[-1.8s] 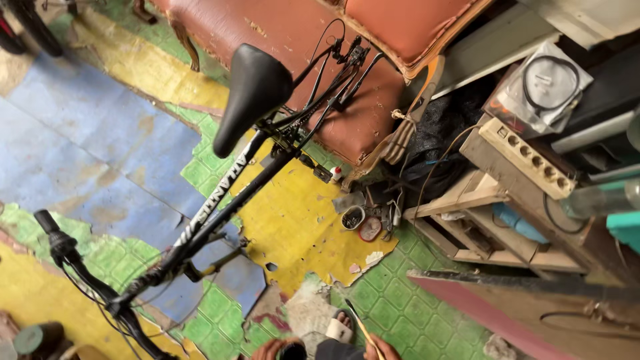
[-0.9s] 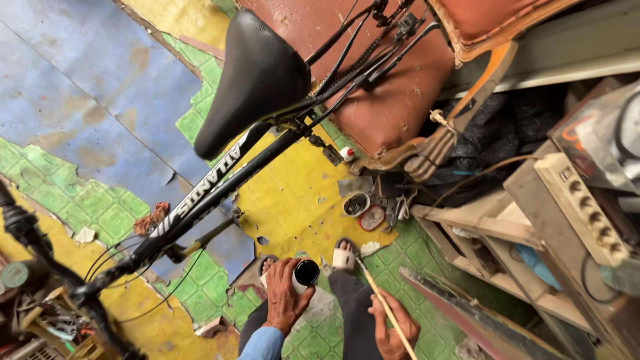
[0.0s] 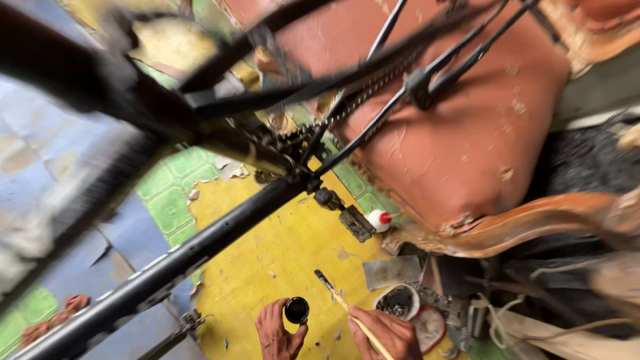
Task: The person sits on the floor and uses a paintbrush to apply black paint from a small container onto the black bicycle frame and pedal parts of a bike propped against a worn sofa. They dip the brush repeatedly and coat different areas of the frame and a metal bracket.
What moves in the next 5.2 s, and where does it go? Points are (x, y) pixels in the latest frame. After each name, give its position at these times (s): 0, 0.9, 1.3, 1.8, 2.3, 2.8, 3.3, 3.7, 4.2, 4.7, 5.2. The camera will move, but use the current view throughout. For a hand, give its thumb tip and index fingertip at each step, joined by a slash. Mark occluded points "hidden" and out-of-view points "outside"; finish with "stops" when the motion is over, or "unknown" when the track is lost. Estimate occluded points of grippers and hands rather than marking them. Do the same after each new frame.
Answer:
long wooden paintbrush: (366, 332) (377, 296) (369, 290) (358, 302) (333, 294) (334, 294) (350, 292) (427, 275) (445, 245) (459, 215) (447, 205)
left hand: (306, 320)/(289, 293) (324, 233)/(300, 200) (326, 200)/(320, 177) (317, 212)/(323, 191) (268, 277)/(263, 264) (273, 281)/(268, 276) (287, 287)/(284, 282) (291, 293)/(281, 277) (298, 285)/(286, 271) stops
right hand: (356, 320)/(356, 307) (354, 284)/(353, 274) (350, 281)/(349, 271) (334, 297)/(335, 293) (314, 295)/(316, 292) (314, 295)/(315, 292) (326, 293)/(329, 289) (391, 263)/(380, 258) (388, 218)/(386, 209) (405, 195)/(401, 189) (395, 189)/(392, 185)

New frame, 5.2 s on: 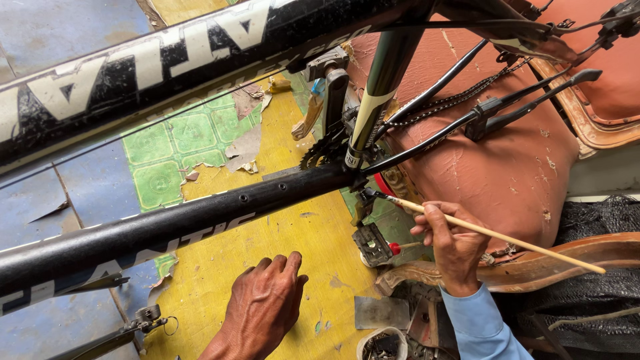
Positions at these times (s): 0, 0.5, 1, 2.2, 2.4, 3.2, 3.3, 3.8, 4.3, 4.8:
long wooden paintbrush: (480, 230) (480, 230) (479, 242) (392, 297) (385, 294) (397, 299) (397, 301) (396, 307) (454, 258) (437, 268)
left hand: (302, 283)/(294, 264) (300, 284)/(292, 265) (299, 286)/(290, 269) (303, 279)/(294, 273) (294, 282)/(294, 272) (295, 282)/(296, 272) (296, 281)/(296, 270) (304, 282)/(293, 273) (296, 284)/(285, 269) (287, 285)/(280, 263)
right hand: (430, 206)/(425, 203) (436, 206)/(431, 205) (440, 216)/(433, 214) (377, 258)/(372, 240) (370, 255)/(366, 237) (374, 256)/(371, 240) (376, 255)/(373, 242) (375, 263)/(372, 248) (422, 231)/(415, 225) (414, 240)/(410, 233)

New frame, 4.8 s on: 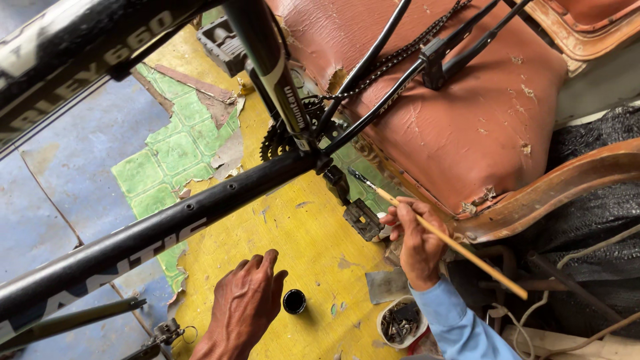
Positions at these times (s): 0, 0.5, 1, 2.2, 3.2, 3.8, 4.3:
long wooden paintbrush: (432, 229) (402, 265) (414, 259) (335, 295) (329, 299) (347, 312) (438, 270)
left hand: (284, 278)/(273, 258) (281, 279)/(270, 255) (281, 279)/(271, 256) (286, 281)/(272, 276) (286, 284)/(273, 274) (281, 285)/(269, 274) (274, 288)/(264, 263)
right hand: (403, 205)/(398, 198) (373, 234)/(373, 225) (379, 227)/(377, 219) (312, 300)/(313, 297) (309, 302)/(309, 297) (324, 310)/(320, 303) (402, 241)/(398, 236)

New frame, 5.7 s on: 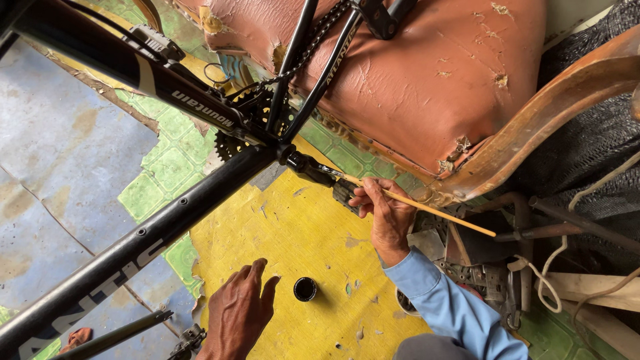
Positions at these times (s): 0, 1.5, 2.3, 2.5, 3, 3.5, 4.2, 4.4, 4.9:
long wooden paintbrush: (408, 201) (396, 227) (398, 227) (393, 228) (381, 240) (373, 254) (355, 264) (349, 271) (353, 272)
left hand: (275, 282)/(262, 260) (278, 282)/(266, 260) (280, 282)/(269, 264) (282, 282)/(270, 269) (288, 276)/(279, 267) (288, 279)/(284, 268) (281, 288)/(272, 276) (285, 287)/(272, 280) (285, 283)/(276, 277)
right hand: (371, 181)/(367, 183) (359, 200)/(356, 195) (359, 201)/(356, 195) (356, 204)/(353, 196) (347, 213)/(345, 202) (336, 220)/(325, 212) (324, 279)/(324, 276) (323, 283)/(321, 280) (328, 283)/(325, 278)

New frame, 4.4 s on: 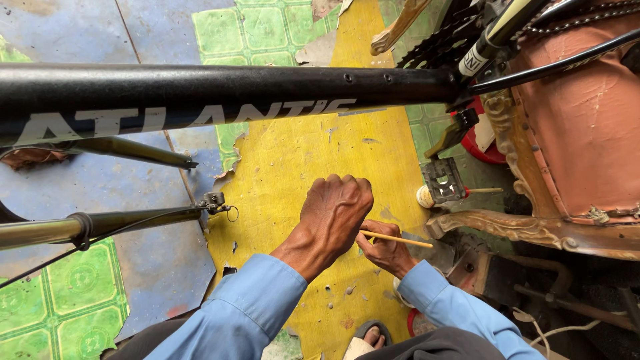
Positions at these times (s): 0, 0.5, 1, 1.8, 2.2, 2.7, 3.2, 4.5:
long wooden paintbrush: (388, 237) (386, 239) (395, 259) (443, 255) (482, 247) (463, 230) (470, 227) (476, 231)
left hand: (349, 217)/(346, 203) (351, 212)/(348, 203) (347, 209)/(345, 201) (332, 214)/(331, 202) (335, 203)/(327, 193) (335, 203)/(327, 192) (335, 205)/(329, 196) (335, 204)/(332, 200)
right hand: (356, 232)/(355, 228) (356, 233)/(356, 228) (366, 250)/(366, 239) (415, 237)/(415, 227) (463, 205)/(474, 198) (451, 194)/(459, 187) (454, 192)/(462, 184) (459, 195)/(467, 185)

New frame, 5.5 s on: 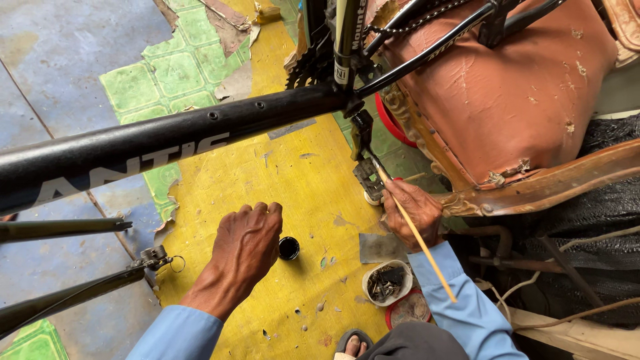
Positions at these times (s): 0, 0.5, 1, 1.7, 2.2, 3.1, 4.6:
long wooden paintbrush: (410, 224) (410, 223) (412, 219) (474, 187) (464, 211) (409, 209) (447, 187)
left hand: (271, 233)/(266, 223) (272, 232)/(264, 221) (262, 234)/(252, 221) (268, 227)/(261, 229) (272, 234)/(270, 228) (283, 239)/(285, 241) (262, 238)/(251, 229)
right hand: (387, 191)/(390, 179) (387, 191)/(391, 182) (392, 189)/(397, 178) (426, 143)/(430, 130) (415, 161)/(417, 149) (366, 161)/(367, 151) (420, 154)/(411, 151)

